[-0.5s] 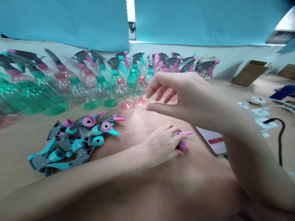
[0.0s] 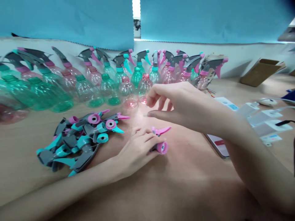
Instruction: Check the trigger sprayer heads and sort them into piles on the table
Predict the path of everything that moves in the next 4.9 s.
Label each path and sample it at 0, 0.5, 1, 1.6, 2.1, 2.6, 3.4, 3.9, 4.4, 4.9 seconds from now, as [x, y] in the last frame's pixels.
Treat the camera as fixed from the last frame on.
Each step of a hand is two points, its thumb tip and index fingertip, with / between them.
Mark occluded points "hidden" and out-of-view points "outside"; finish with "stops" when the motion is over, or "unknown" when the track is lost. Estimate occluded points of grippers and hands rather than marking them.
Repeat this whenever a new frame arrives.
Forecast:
grey and pink trigger sprayer head: [159, 144] [116, 152] [117, 154] [117, 152] [118, 149] [116, 148] [112, 144] [115, 146] [118, 149] [117, 148]
left hand: [161, 149]/[164, 144] [126, 156]/[128, 148] [124, 161]/[128, 152] [124, 159]/[125, 159] [126, 158]/[129, 146] [126, 156]/[125, 145] [123, 153]/[125, 142] [125, 156]/[126, 147] [123, 158]/[126, 152] [123, 155]/[128, 146]
right hand: [153, 112]/[152, 110] [130, 149]/[132, 151] [127, 162]/[132, 152] [135, 161]/[129, 159] [133, 153]/[135, 151] [132, 156]/[142, 166] [122, 151]/[115, 149] [122, 151]/[122, 153] [126, 153]/[133, 156] [130, 156]/[132, 158]

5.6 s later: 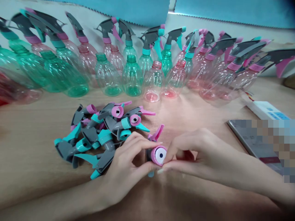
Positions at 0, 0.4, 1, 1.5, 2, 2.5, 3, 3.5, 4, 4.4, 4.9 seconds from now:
grey and pink trigger sprayer head: [156, 153] [156, 153] [156, 153] [156, 155] [158, 157] [157, 158] [157, 155] [158, 152] [161, 149] [163, 130] [157, 117]
left hand: [159, 162]/[161, 150] [158, 162]/[162, 151] [159, 162]/[162, 151] [158, 164]/[161, 158] [161, 166]/[165, 152] [159, 165]/[164, 155] [159, 164]/[164, 150] [160, 162]/[164, 145] [162, 166]/[163, 144] [158, 172]/[166, 165] [147, 181]/[156, 180]
right hand: [165, 167]/[166, 168] [170, 158]/[170, 160] [170, 156]/[177, 159] [166, 161]/[166, 162] [177, 161]/[178, 169] [172, 164]/[172, 170] [171, 162]/[170, 171] [169, 166]/[167, 162] [166, 158]/[164, 151] [170, 139]/[159, 128] [156, 125]/[166, 122]

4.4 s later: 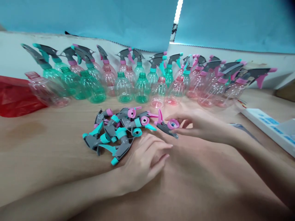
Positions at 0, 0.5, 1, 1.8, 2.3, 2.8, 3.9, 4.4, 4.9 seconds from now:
grey and pink trigger sprayer head: [129, 113] [129, 113] [129, 113] [134, 111] [157, 150] [157, 150] [158, 150] [156, 147] [155, 147]
grey and pink trigger sprayer head: [168, 126] [162, 119] [155, 119] stops
left hand: [165, 155]/[171, 149] [157, 160]/[164, 159] [127, 146]/[131, 144] [137, 116]/[139, 108] [159, 156]/[164, 146] [160, 155]/[164, 145] [156, 154]/[160, 154] [154, 150]/[161, 143] [153, 149]/[159, 142]
right hand: [173, 131]/[165, 124] [162, 124]/[170, 122] [158, 120]/[164, 125] [163, 133]/[160, 128] [172, 145]/[172, 148] [169, 153]/[174, 151] [165, 160]/[169, 153] [162, 155]/[164, 148] [161, 154]/[165, 149]

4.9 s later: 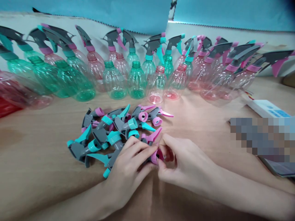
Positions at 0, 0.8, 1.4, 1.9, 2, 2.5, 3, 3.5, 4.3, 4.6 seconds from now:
left hand: [152, 158]/[160, 150] [154, 158]/[162, 146] [157, 160]/[162, 148] [159, 164]/[162, 151] [159, 164]/[162, 151] [157, 162]/[163, 151] [160, 165]/[163, 151] [159, 166]/[163, 152] [158, 163]/[161, 149] [161, 168]/[164, 156]
right hand: [162, 163]/[167, 158] [173, 157]/[172, 170] [170, 156]/[168, 166] [167, 152]/[172, 157] [170, 154]/[172, 161] [169, 158]/[173, 168] [171, 162]/[173, 173] [175, 166]/[187, 175] [169, 162]/[182, 175] [167, 165]/[171, 170]

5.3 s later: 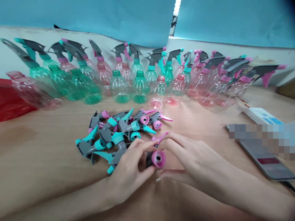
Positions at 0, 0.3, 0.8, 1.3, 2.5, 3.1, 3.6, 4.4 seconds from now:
grey and pink trigger sprayer head: [156, 157] [157, 160] [165, 128] [155, 122] hidden hidden hidden hidden
grey and pink trigger sprayer head: [143, 118] [143, 118] [143, 118] [143, 118] hidden [132, 133] [127, 132] [129, 134]
pile of teal, pink and grey sprayer heads: [112, 135] [112, 135] [112, 135] [112, 136] [114, 137] [115, 138] [110, 142] [111, 142]
left hand: [151, 163]/[159, 144] [150, 165]/[160, 147] [141, 140]/[144, 129] [137, 132]/[133, 122] unknown
right hand: [162, 176]/[158, 153] [161, 171]/[157, 165] [175, 137]/[176, 130] [158, 126]/[156, 124] [141, 147]/[140, 115] [143, 132]/[142, 118] [137, 137]/[141, 115] [162, 125]/[153, 120]

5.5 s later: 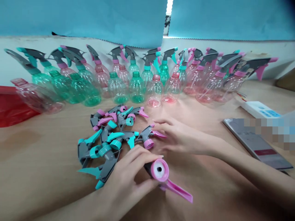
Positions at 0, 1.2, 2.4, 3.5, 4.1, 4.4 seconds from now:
grey and pink trigger sprayer head: [158, 172] [151, 159] [152, 165] stops
left hand: [161, 174]/[162, 164] [155, 162]/[157, 151] [158, 171]/[160, 156] [156, 170]/[157, 160] [154, 169]/[155, 161] [155, 167]/[156, 160]
right hand: [161, 146]/[152, 134] [156, 166]/[161, 173] [166, 176]/[179, 167] [158, 174]/[172, 164] [157, 174]/[167, 165] [163, 178]/[163, 159]

